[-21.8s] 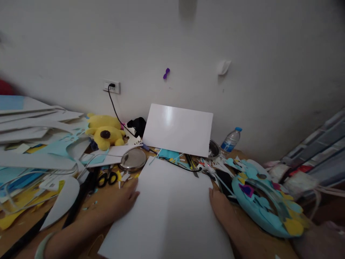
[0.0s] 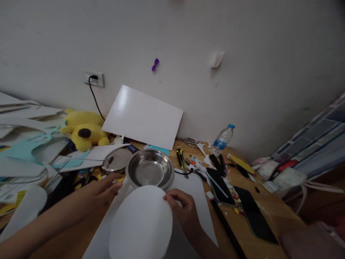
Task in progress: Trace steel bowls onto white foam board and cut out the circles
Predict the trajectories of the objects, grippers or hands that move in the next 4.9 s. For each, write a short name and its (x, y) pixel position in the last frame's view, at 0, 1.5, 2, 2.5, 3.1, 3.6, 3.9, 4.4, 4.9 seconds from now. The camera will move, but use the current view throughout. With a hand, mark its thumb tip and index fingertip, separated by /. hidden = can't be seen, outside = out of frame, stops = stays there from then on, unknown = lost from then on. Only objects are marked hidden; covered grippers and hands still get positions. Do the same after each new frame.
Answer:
steel bowl: (150, 170) (245, 176) (239, 173) (214, 230) (142, 233) (128, 228) (130, 235) (127, 236) (126, 237)
white foam circle: (141, 224) (153, 213) (157, 216) (144, 176) (146, 167) (143, 165) (143, 165) (140, 159) (138, 162)
left hand: (119, 189)/(121, 182) (147, 200)/(153, 183) (145, 243)/(158, 198) (130, 178)/(140, 172) (141, 178)/(136, 175) (136, 171)/(141, 171) (131, 186)/(143, 174) (135, 174)/(135, 158) (135, 174)/(137, 161)
right hand: (168, 195)/(163, 202) (242, 184)/(241, 183) (245, 182)/(247, 182) (226, 193)/(238, 205) outside/(155, 214) outside/(134, 205) outside/(136, 215) outside/(132, 220) outside/(131, 223)

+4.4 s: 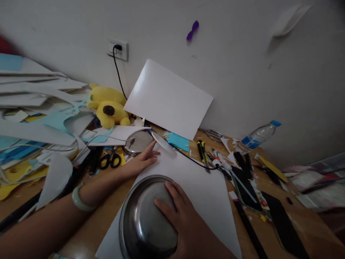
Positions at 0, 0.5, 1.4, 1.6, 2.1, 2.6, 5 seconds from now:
steel bowl: (152, 219) (151, 220) (154, 219) (153, 219) (154, 219) (157, 212) (156, 203)
white foam circle: (164, 144) (161, 148) (159, 149) (160, 138) (118, 113) stops
left hand: (157, 159)/(155, 142) (157, 158)/(158, 146) (154, 149)/(144, 140) (152, 141)/(154, 140) (168, 174)/(172, 169) (168, 189)/(173, 182) (175, 227)/(187, 229)
right hand: outside/(155, 203) outside/(154, 205) outside/(156, 201) outside/(156, 201) outside/(155, 201) (188, 157)/(184, 152) (229, 178)/(229, 178)

